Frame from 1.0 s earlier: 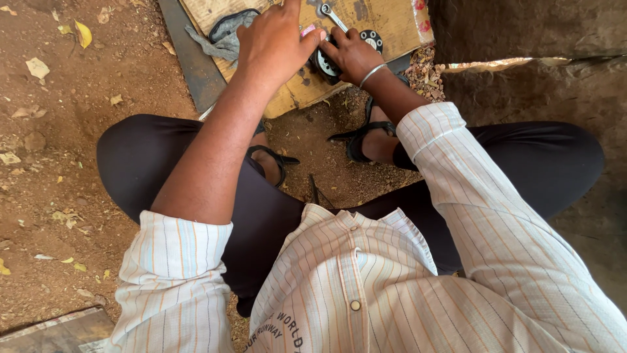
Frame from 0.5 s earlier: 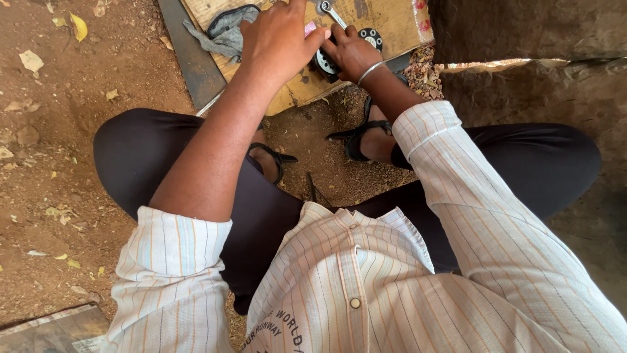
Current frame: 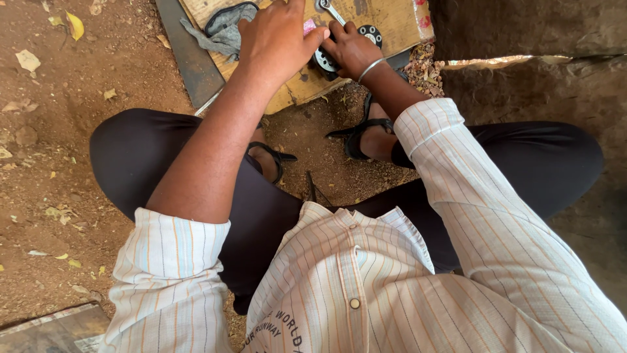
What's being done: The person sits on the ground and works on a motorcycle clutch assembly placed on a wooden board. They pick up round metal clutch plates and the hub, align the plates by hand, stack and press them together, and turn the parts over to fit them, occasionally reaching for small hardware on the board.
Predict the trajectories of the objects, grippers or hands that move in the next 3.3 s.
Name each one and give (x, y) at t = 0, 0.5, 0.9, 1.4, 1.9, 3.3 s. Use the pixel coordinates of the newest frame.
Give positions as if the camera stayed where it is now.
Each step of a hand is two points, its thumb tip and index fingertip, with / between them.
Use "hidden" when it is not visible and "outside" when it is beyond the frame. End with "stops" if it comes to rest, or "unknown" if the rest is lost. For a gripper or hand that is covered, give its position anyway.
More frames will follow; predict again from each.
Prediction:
left hand: (322, 32)/outside (323, 33)/outside (322, 34)/(300, 2) (324, 35)/(302, 2) (323, 38)/(301, 7) (316, 69)/(293, 14)
right hand: (342, 73)/(325, 35) (341, 75)/(328, 34) (341, 74)/(328, 32) (342, 74)/(328, 34) (343, 75)/(327, 35) (371, 58)/(385, 32)

